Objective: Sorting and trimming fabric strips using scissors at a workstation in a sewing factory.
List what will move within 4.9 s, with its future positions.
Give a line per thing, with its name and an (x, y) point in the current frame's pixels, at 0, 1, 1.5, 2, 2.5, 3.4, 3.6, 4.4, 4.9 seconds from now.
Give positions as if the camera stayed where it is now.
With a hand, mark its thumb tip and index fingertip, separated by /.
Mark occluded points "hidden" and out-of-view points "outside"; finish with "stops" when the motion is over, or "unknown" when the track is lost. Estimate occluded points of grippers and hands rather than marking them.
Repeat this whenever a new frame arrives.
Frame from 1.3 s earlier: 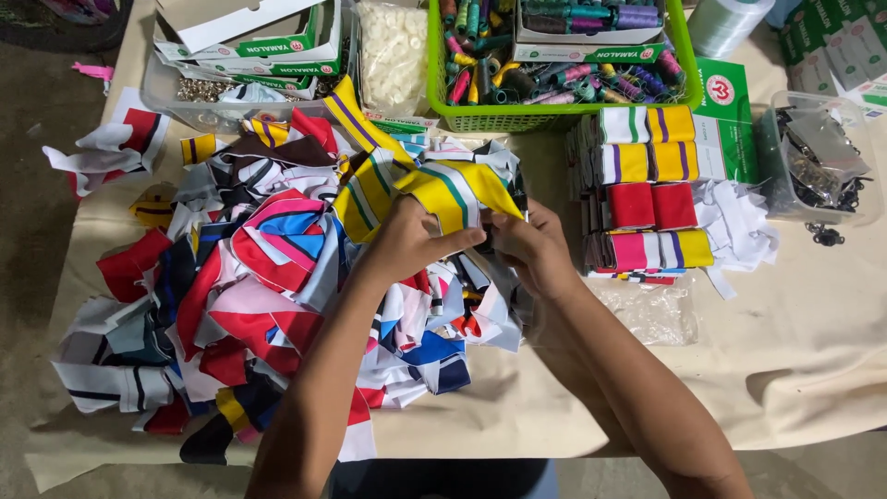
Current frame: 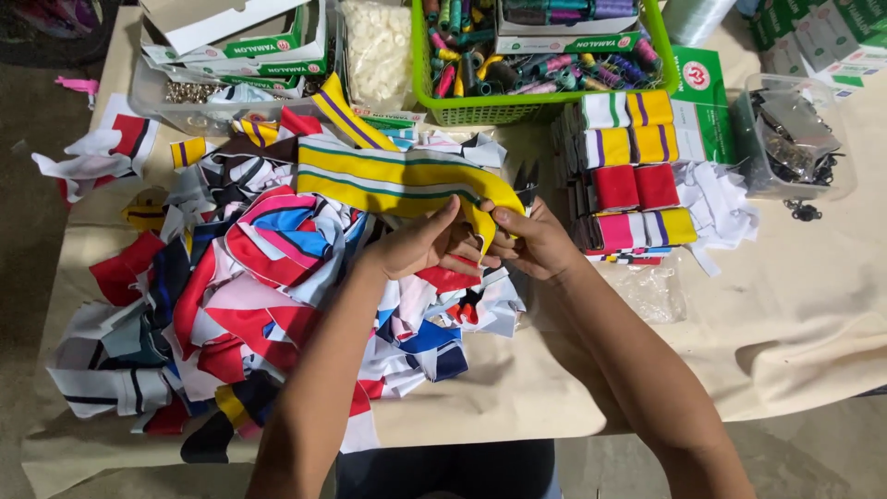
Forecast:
yellow fabric strip with green and white stripes: (423, 180) (407, 193) (400, 173) (395, 169) (402, 164) stops
small black scissors: (525, 191) (504, 201) (510, 184) (497, 197) (505, 194) (480, 205) (472, 209) (472, 199) (477, 202)
left hand: (458, 191)/(501, 222) (462, 200)/(454, 199) (434, 180)/(436, 187) (435, 174)/(434, 188) (465, 190)/(456, 201) (420, 173)/(420, 190) (444, 178)/(449, 196) (413, 179)/(418, 183) (423, 179)/(414, 186)
right hand: (496, 215)/(485, 210) (482, 202)/(491, 225) (500, 182)/(495, 209) (502, 194)/(478, 199) (479, 195)/(480, 206) (485, 193)/(478, 227) (480, 197)/(479, 233) (479, 191)/(480, 228) (491, 195)/(472, 215)

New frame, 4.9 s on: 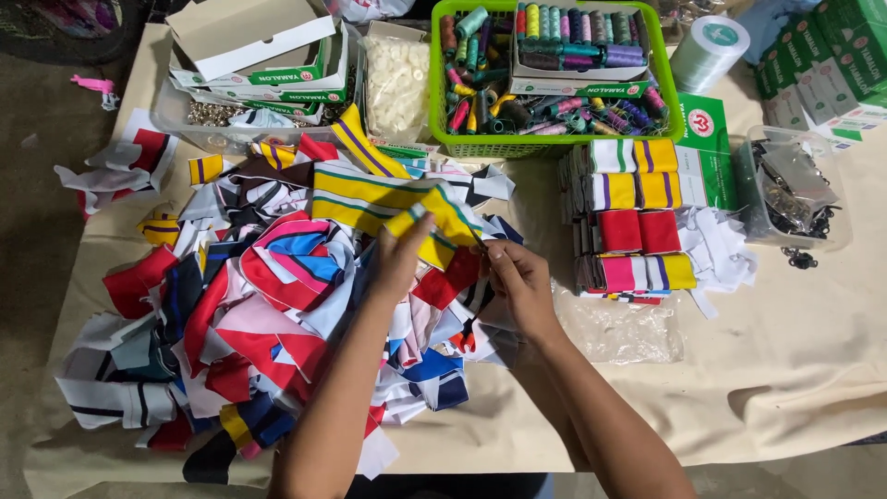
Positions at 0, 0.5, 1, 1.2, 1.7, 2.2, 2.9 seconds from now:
left hand: (429, 222)/(419, 223) (435, 225)/(427, 209) (436, 230)/(430, 211) (448, 228)/(439, 210) (449, 227)/(442, 209) (451, 228)/(443, 209) (455, 249)/(446, 224)

